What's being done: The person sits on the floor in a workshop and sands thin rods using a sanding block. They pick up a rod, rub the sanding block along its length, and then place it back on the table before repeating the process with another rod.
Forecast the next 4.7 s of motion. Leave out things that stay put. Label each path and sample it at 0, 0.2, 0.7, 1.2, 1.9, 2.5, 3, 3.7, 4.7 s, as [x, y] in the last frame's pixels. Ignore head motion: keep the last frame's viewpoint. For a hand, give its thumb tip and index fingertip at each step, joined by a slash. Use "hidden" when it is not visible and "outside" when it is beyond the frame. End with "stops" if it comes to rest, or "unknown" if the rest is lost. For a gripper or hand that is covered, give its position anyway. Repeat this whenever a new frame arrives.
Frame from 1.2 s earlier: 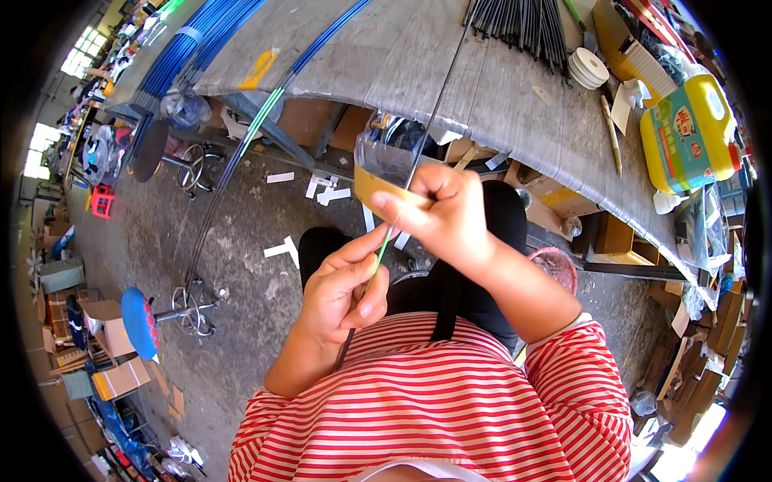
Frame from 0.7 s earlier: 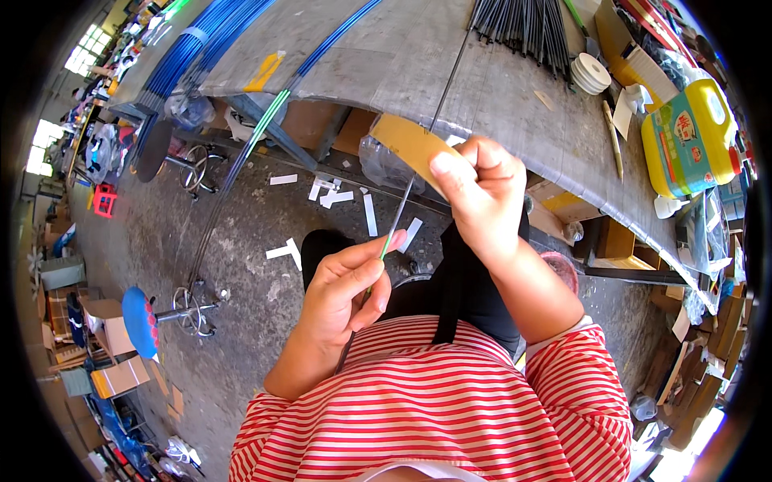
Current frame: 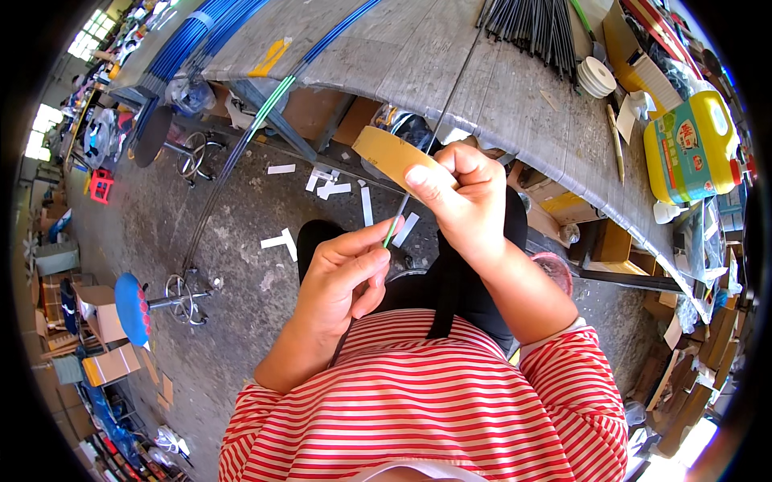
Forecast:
thin black rod with green band: [405, 199] [420, 178] [431, 168] [432, 156] [425, 172] [421, 173] [423, 169] [425, 163] [416, 174]
yellow sandpaper strip: [396, 158] [372, 178] [392, 168] [391, 164] [383, 177] [382, 185] [389, 176] [383, 166] [372, 186]
right hand: [404, 173]/[448, 197] [378, 199]/[416, 212] [389, 183]/[435, 205] [398, 164]/[443, 189] [382, 193]/[432, 211] [377, 200]/[428, 213] [379, 189]/[428, 208] [389, 178]/[440, 196] [373, 202]/[425, 213]

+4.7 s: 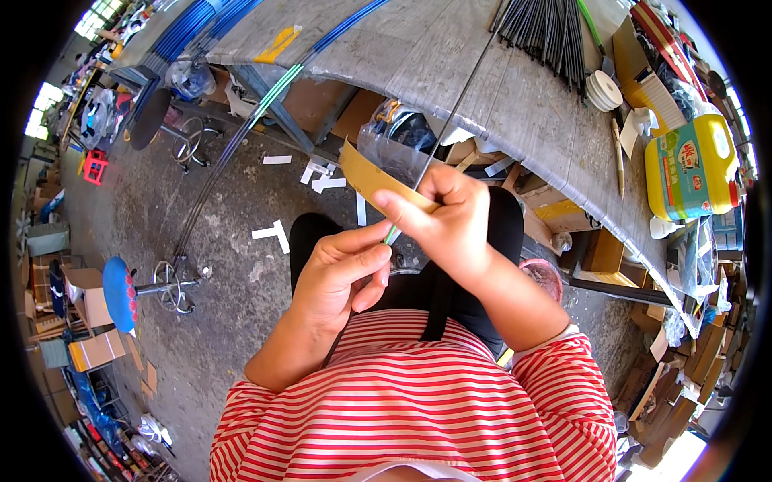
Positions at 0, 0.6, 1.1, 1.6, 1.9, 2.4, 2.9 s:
right hand: [378, 199]/[429, 212] [389, 184]/[437, 203] [382, 188]/[432, 208] [375, 200]/[428, 216] [378, 197]/[430, 211] [382, 199]/[433, 213] [389, 199]/[446, 212]

